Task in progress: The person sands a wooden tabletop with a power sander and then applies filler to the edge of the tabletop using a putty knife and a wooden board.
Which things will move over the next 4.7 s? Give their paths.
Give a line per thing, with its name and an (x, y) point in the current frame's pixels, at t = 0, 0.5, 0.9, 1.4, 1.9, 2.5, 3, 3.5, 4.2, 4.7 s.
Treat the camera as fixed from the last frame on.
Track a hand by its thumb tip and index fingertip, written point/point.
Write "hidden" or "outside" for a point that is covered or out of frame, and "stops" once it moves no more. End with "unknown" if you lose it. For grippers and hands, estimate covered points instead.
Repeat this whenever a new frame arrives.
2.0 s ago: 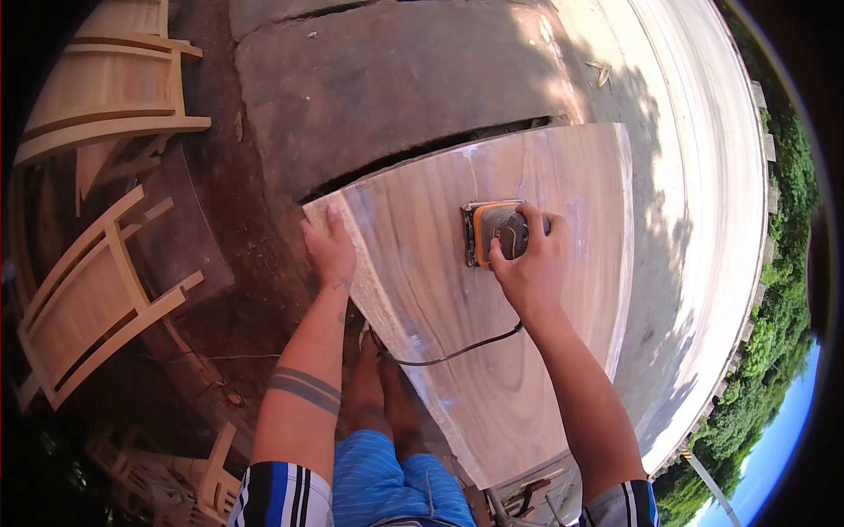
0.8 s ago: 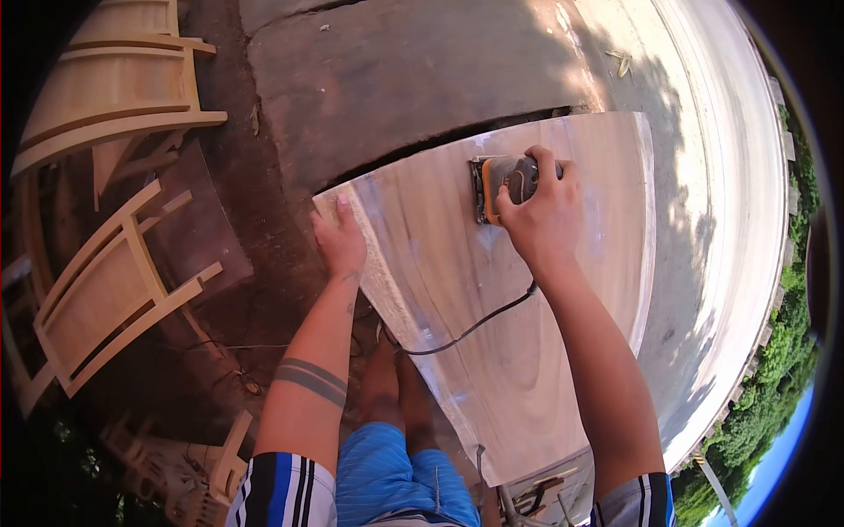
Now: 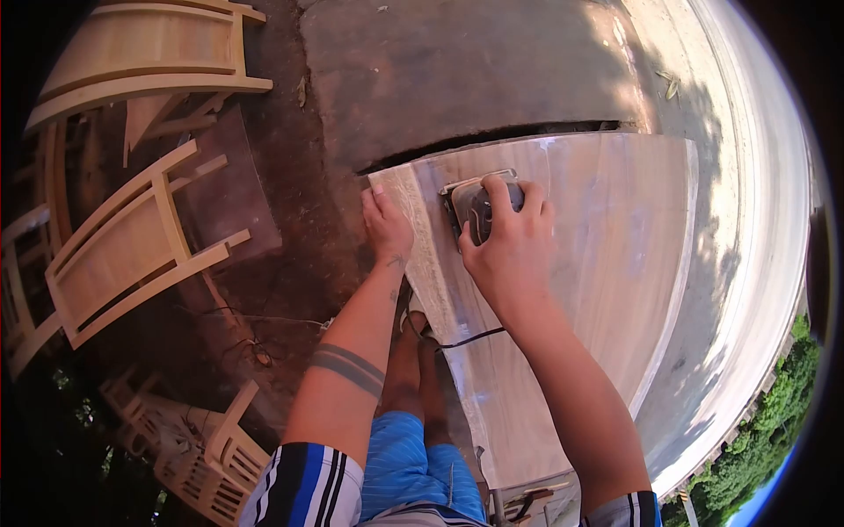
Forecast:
orange and gray power sander: (483, 207) (464, 242) (480, 272) (470, 206) (475, 270) (464, 269) (495, 364) (477, 354) (489, 356) (454, 303)
right hand: (476, 232)/(488, 188) (461, 262)/(473, 221) (478, 291)/(489, 257) (470, 223)/(482, 182) (471, 293)/(481, 259) (458, 293)/(465, 254) (488, 384)/(495, 363) (475, 380)/(476, 358) (488, 378)/(489, 358) (460, 327)/(458, 298)

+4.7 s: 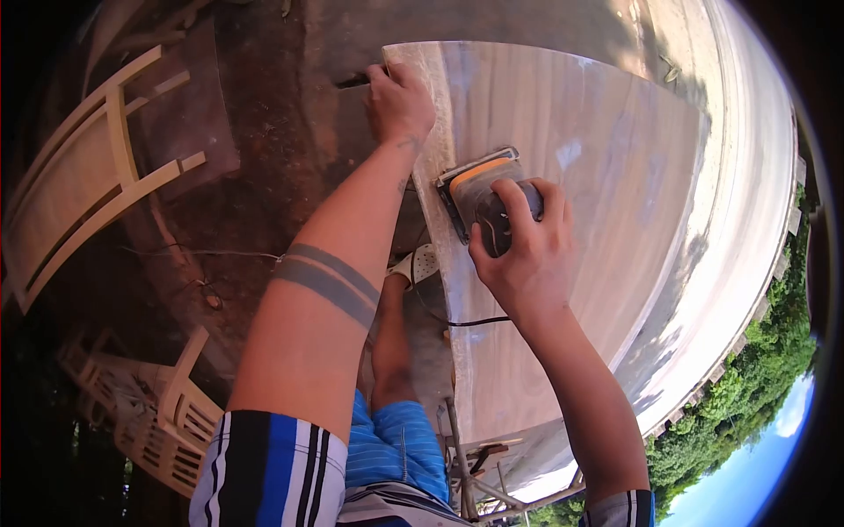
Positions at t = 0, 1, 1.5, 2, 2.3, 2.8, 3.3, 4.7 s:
orange and gray power sander: (488, 200) (493, 282) (510, 303) (475, 233) (496, 282) (494, 221) (486, 184) (469, 213)
right hand: (489, 235)/(499, 192) (489, 317)/(494, 288) (505, 329)/(514, 305) (473, 270)/(474, 231) (493, 315)/(496, 287) (494, 252)/(501, 215) (491, 214)/(500, 171) (474, 252)/(468, 210)

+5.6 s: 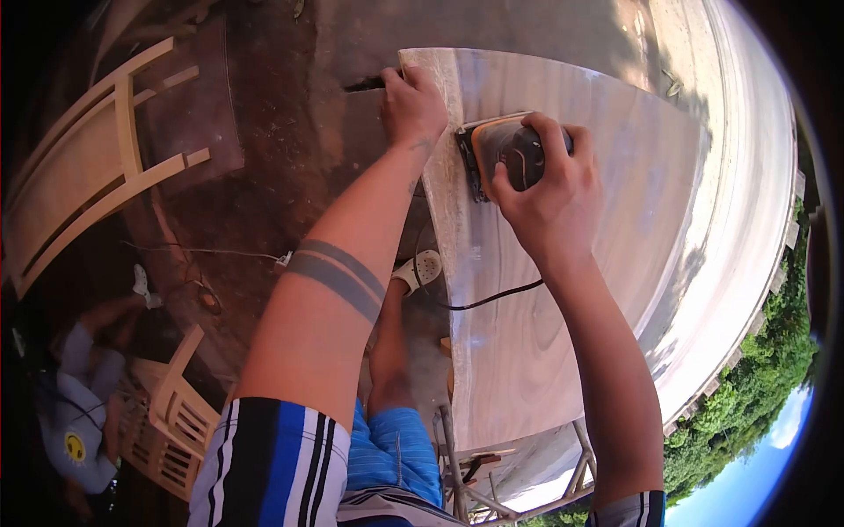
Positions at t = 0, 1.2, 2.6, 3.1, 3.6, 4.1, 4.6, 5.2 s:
orange and gray power sander: (506, 157) (544, 286) (481, 242) (489, 267) (506, 206) (477, 169) (526, 126) (526, 134)
left hand: (410, 61)/(404, 75) (534, 305)/(571, 276) (462, 262)/(484, 204) (465, 288)/(490, 235) (504, 236)/(507, 165) (505, 190)/(507, 134) (531, 152)/(548, 87) (528, 164)/(548, 99)
right hand: (511, 175)/(528, 131) (537, 340)/(581, 345) (542, 345)/(588, 351) (540, 343)/(586, 349) (536, 334)/(581, 339) (546, 334)/(557, 331) (542, 344)/(581, 348) (540, 344)/(576, 346)

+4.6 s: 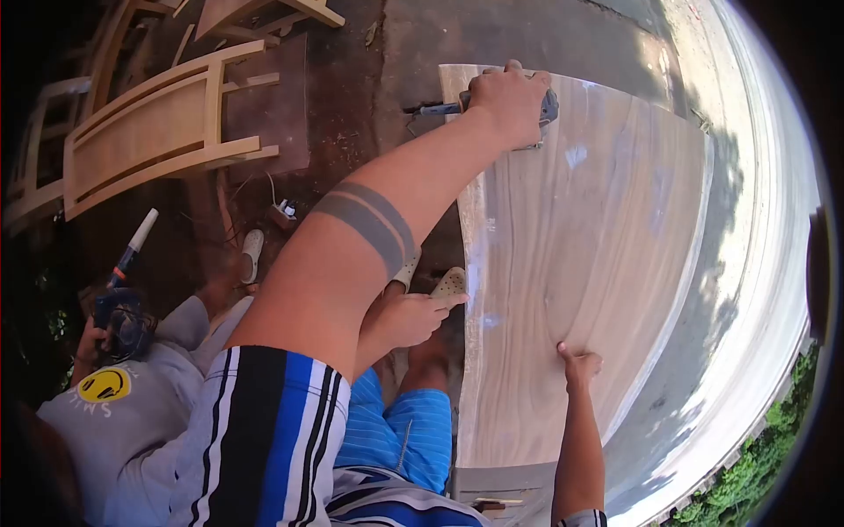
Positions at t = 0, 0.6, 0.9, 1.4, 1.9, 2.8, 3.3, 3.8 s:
orange and gray power sander: (520, 108) (521, 115) (526, 157) (516, 119) (538, 161) (589, 151) (600, 141) (597, 122)
left hand: (524, 125)/(535, 82) (523, 136)/(536, 91) (524, 177)/(541, 133) (522, 137)/(525, 95) (536, 179)/(554, 133) (589, 166)/(600, 125) (600, 149)/(607, 103) (595, 128)/(598, 81)
right hand: (557, 348)/(597, 360) (555, 348)/(592, 357) (555, 345)/(591, 358) (556, 347)/(596, 359) (556, 347)/(595, 359) (556, 304)/(624, 295) stops

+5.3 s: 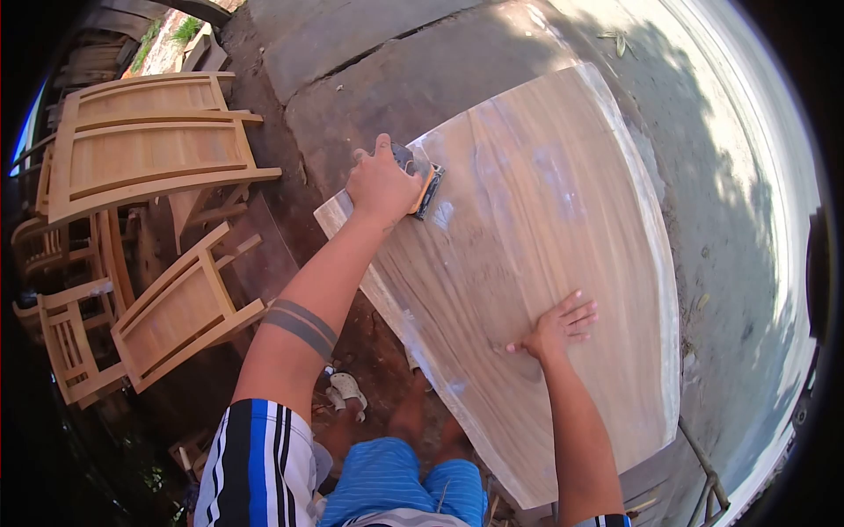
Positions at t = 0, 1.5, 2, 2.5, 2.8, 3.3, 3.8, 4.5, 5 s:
orange and gray power sander: (413, 180) (412, 209) (430, 225) (460, 168) (514, 199) (576, 198) (583, 177) (602, 200) (593, 159)
left hand: (418, 184)/(387, 147) (415, 215)/(392, 170) (432, 234)/(413, 188) (464, 167)/(441, 121) (512, 206)/(513, 153) (574, 207)/(582, 158) (587, 179)/(584, 129) (604, 200)/(609, 153) (597, 157)/(597, 113)

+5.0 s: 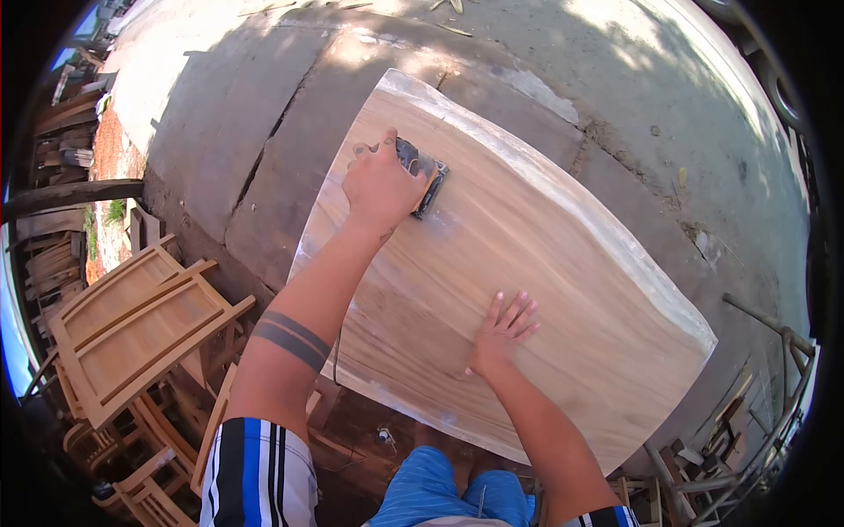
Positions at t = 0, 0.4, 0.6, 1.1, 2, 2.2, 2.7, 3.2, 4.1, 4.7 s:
orange and gray power sander: (415, 178) (400, 177) (455, 209) (461, 208) (393, 175) (405, 195) (383, 176) (469, 227) (446, 217) (377, 285)
left hand: (417, 175)/(391, 134) (400, 188)/(384, 149) (444, 227)/(438, 186) (448, 229)/(442, 187) (384, 176)/(358, 144) (391, 202)/(373, 166) (376, 176)/(352, 147) (461, 247)/(464, 205) (456, 224)/(442, 180) (399, 278)/(370, 227)
right hand: (466, 368)/(505, 295) (472, 353)/(503, 294) (470, 348)/(504, 292) (486, 339)/(499, 295) (484, 347)/(499, 296) (482, 343)/(499, 295) (475, 354)/(500, 296) (475, 348)/(505, 290) (463, 370)/(506, 299) (461, 368)/(509, 296)

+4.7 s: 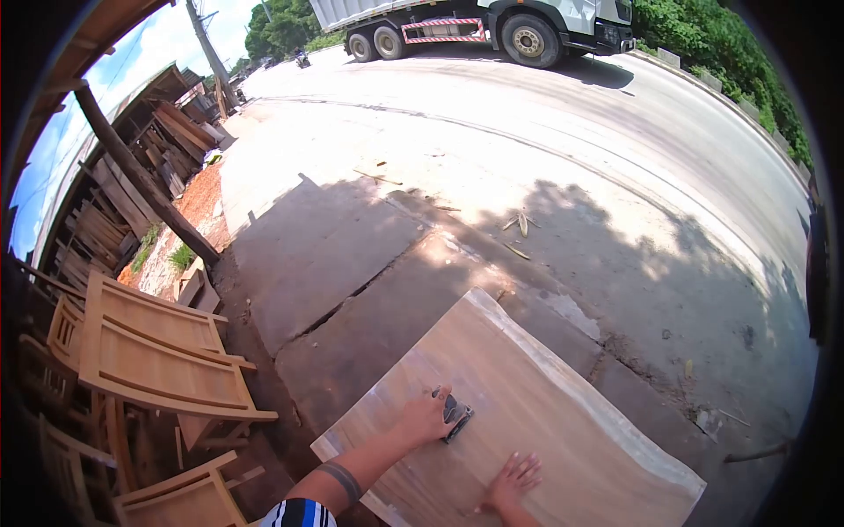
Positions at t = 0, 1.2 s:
orange and gray power sander: (450, 414) (387, 463)
left hand: (456, 420)/(446, 385) (380, 493)/(360, 471)

